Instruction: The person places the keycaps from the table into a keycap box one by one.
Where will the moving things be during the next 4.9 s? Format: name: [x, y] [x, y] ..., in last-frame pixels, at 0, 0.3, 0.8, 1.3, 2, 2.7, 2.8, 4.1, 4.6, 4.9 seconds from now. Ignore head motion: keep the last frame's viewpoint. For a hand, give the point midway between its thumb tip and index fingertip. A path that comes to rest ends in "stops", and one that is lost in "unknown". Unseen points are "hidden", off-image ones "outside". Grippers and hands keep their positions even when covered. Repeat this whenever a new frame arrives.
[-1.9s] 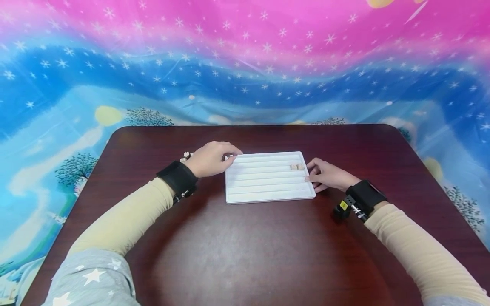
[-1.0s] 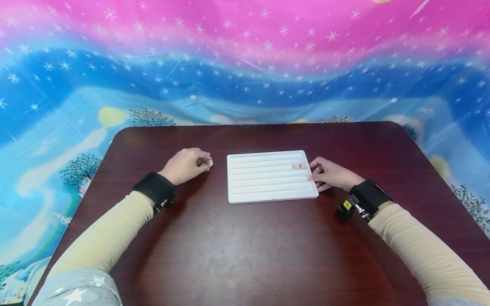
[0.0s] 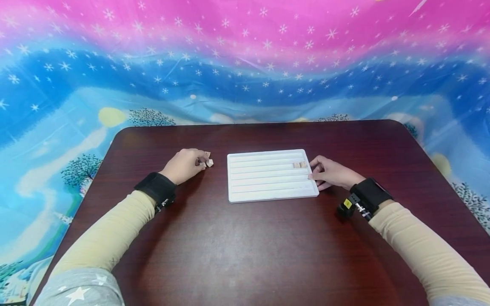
beige keycap: hidden hidden hidden hidden [217, 159] [250, 159] [251, 159] [269, 158] [275, 159] [280, 160]
left hand: [207, 163] [206, 164] [207, 164] [215, 164] [228, 164] [259, 164] [260, 165] [275, 162] [281, 162] [284, 162]

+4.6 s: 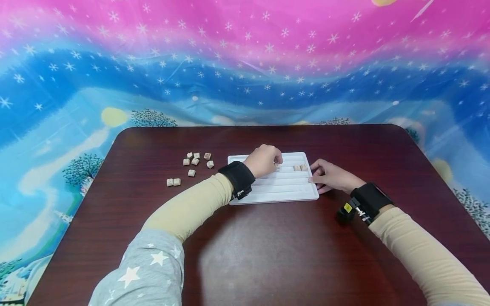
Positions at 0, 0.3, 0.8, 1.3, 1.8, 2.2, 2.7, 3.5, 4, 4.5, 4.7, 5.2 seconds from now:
beige keycap: [276, 162] [281, 162] [284, 164] [288, 165] [291, 167] stops
left hand: [281, 165] [285, 164] [289, 165] [290, 165] [294, 164] [295, 165] [294, 165] [295, 163] [291, 160] [273, 155] [259, 151] [229, 150]

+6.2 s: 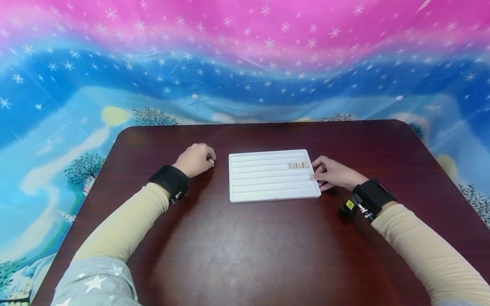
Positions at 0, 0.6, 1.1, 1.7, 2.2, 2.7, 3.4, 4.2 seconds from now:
beige keycap: [211, 162] [211, 159] [213, 156] [223, 154] [235, 153] [251, 156] [265, 157] [276, 161]
left hand: [216, 161] [214, 159] [216, 156] [228, 152] [242, 153] [257, 156] [272, 158] [281, 161]

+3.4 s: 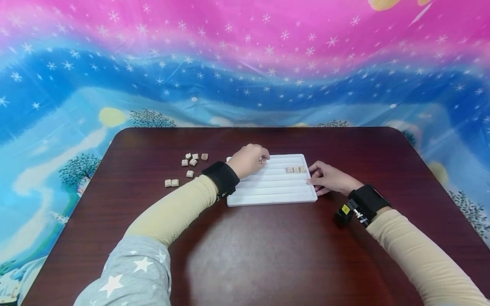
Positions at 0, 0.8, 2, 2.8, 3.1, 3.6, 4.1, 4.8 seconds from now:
beige keycap: [263, 161] [274, 165] [284, 169] stops
left hand: [269, 161] [279, 165] [287, 167] [289, 167] [289, 167] [288, 165] [276, 155] [243, 155]

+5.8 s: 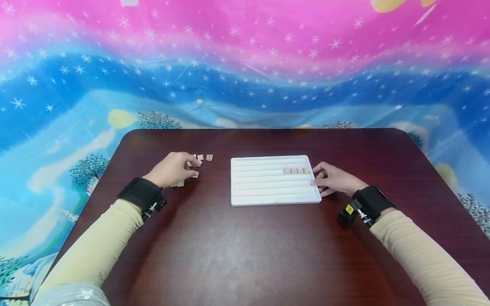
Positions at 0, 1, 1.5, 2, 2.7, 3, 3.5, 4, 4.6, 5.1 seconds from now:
beige keycap: [195, 174] [195, 174] [204, 175] [219, 171] [233, 168] [239, 165] [251, 164] [262, 164] [274, 166] [279, 167]
left hand: [201, 170] [201, 175] [208, 175] [223, 171] [238, 171] [244, 169] [256, 167] [266, 167] [280, 169] [282, 168]

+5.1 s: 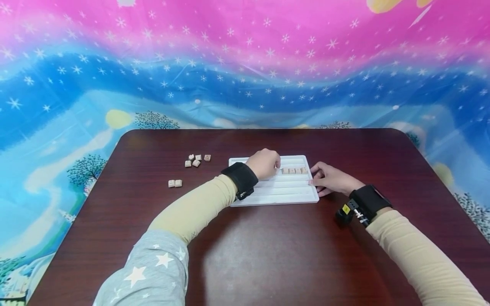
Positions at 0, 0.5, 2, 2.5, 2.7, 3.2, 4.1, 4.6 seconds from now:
left hand: [279, 168] [279, 170] [285, 168] [284, 168] [284, 168] [281, 165] [254, 159] [223, 155]

